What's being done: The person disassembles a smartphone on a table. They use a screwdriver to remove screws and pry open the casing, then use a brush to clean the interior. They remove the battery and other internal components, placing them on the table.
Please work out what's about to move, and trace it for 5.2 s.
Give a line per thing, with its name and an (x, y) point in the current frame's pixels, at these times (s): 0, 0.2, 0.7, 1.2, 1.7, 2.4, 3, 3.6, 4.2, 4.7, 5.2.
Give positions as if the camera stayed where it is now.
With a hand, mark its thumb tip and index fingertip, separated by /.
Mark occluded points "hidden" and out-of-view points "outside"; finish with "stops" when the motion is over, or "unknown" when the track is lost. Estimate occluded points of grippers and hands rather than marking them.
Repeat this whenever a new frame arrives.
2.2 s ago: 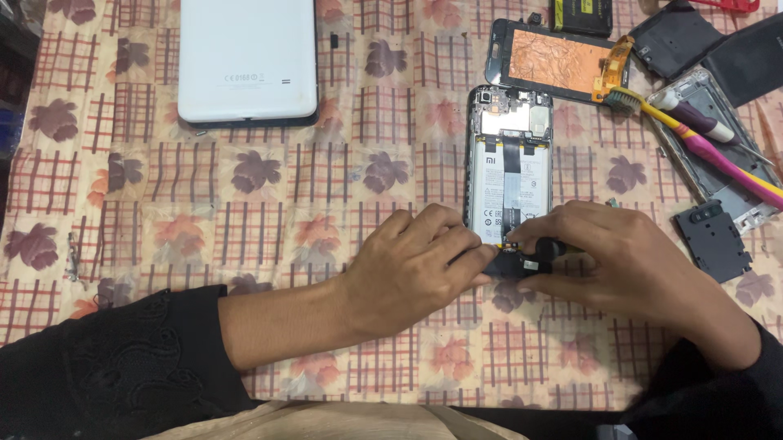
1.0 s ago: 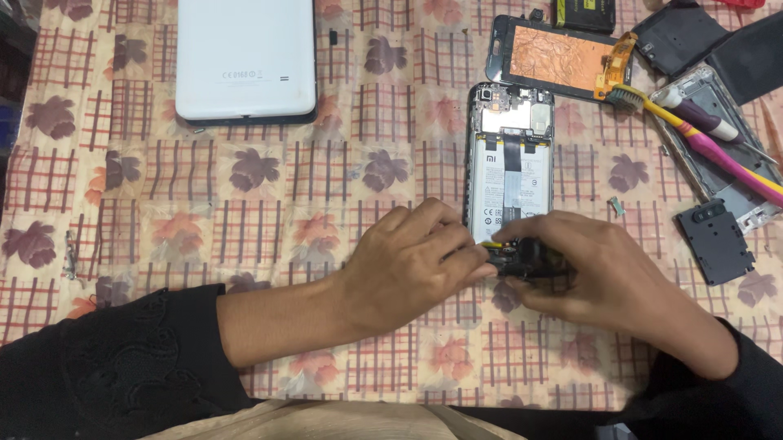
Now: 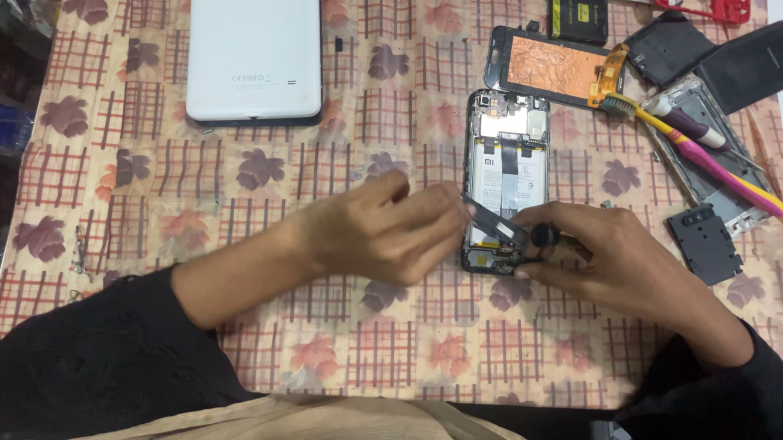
opened smartphone with white battery: (507, 181) (505, 181) (504, 181) (507, 180) (507, 181) (506, 181) (507, 178) (507, 178) (510, 178) (511, 193) (513, 214)
green and black screwdriver: (546, 237) (543, 232) (539, 236) (544, 236) (541, 241) (538, 243) (538, 243) (553, 231) (566, 265) (557, 287) (561, 210)
black speaker module with white label: (493, 222) (465, 196) (420, 189) (421, 192) (415, 190) (413, 197) (408, 191) (395, 154) (387, 158) stops
small charging circuit board: (510, 262) (510, 262) (510, 262) (520, 264) (519, 266) (518, 265) (519, 265) (522, 262) (520, 273) (519, 293) (495, 332)
left hand: (459, 200)/(450, 200) (445, 208)/(401, 185) (374, 184)/(361, 176) (380, 181)/(397, 172) (377, 171)/(394, 159) (388, 176)/(404, 174) (390, 195)/(393, 178) (377, 169)/(371, 149) (472, 306)/(484, 292) (478, 296)/(489, 284) (463, 293)/(472, 286)
right hand: (518, 276)/(510, 225) (521, 272)/(514, 218) (516, 271)/(508, 222) (527, 259)/(515, 227) (526, 259)/(523, 231) (526, 259)/(524, 235) (534, 260)/(526, 231) (545, 245)/(536, 220) (544, 285)/(538, 256) (539, 277)/(532, 265) (562, 227)/(545, 192)

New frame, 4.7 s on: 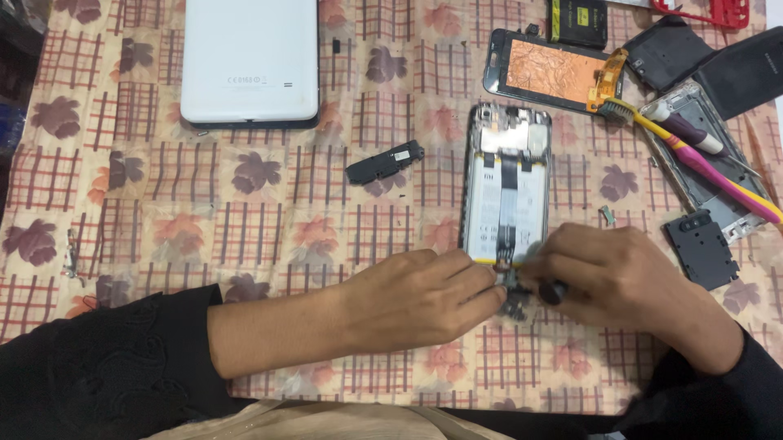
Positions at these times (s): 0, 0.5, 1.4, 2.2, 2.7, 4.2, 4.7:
opened smartphone with white battery: (507, 198) (508, 218) (488, 207) stops
green and black screwdriver: (552, 291) (555, 215) (518, 154) (604, 140) (600, 168) (569, 194) (563, 208)
small charging circuit board: (514, 297) (489, 335) stops
left hand: (473, 300)/(484, 288) (458, 298)/(467, 291) (463, 303)/(453, 299) (472, 307)/(470, 294) (474, 305)/(467, 293) (487, 278)/(469, 231) (475, 236)/(479, 145)
right hand: (534, 282)/(527, 269) (556, 231)/(540, 197) (500, 181)/(504, 155) (684, 125)/(590, 142) (586, 159)/(570, 158) (562, 193)/(533, 183) (547, 214)/(533, 195)

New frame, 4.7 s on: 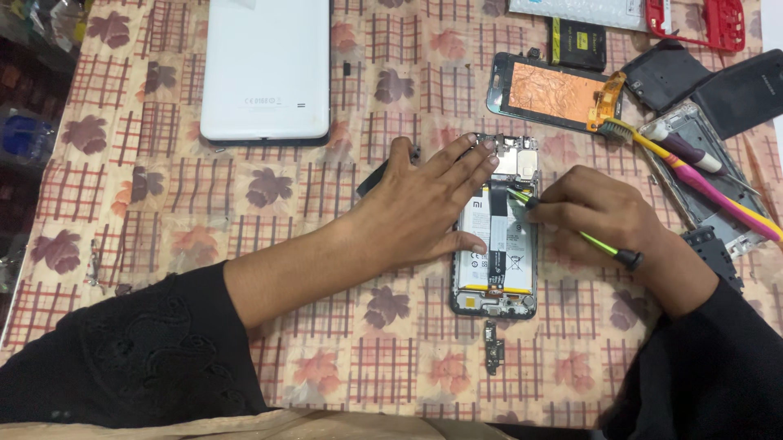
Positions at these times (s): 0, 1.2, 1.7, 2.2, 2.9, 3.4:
green and black screwdriver: (566, 224) (549, 229) (561, 192) (551, 164) (708, 122) (626, 174)
phone motherboard with silver shields: (508, 160) (508, 160) (508, 160) (504, 167) (614, 185) (605, 178)
left hand: (480, 251)/(484, 162) (484, 267)/(481, 160) (487, 264)/(483, 161) (487, 259)/(488, 170) (471, 270)/(485, 232) (484, 318)/(476, 237)
right hand: (551, 229)/(536, 211) (534, 231)/(531, 219) (535, 211)/(541, 180) (529, 201)/(538, 146) (655, 158)/(686, 106) (637, 163)/(619, 167)

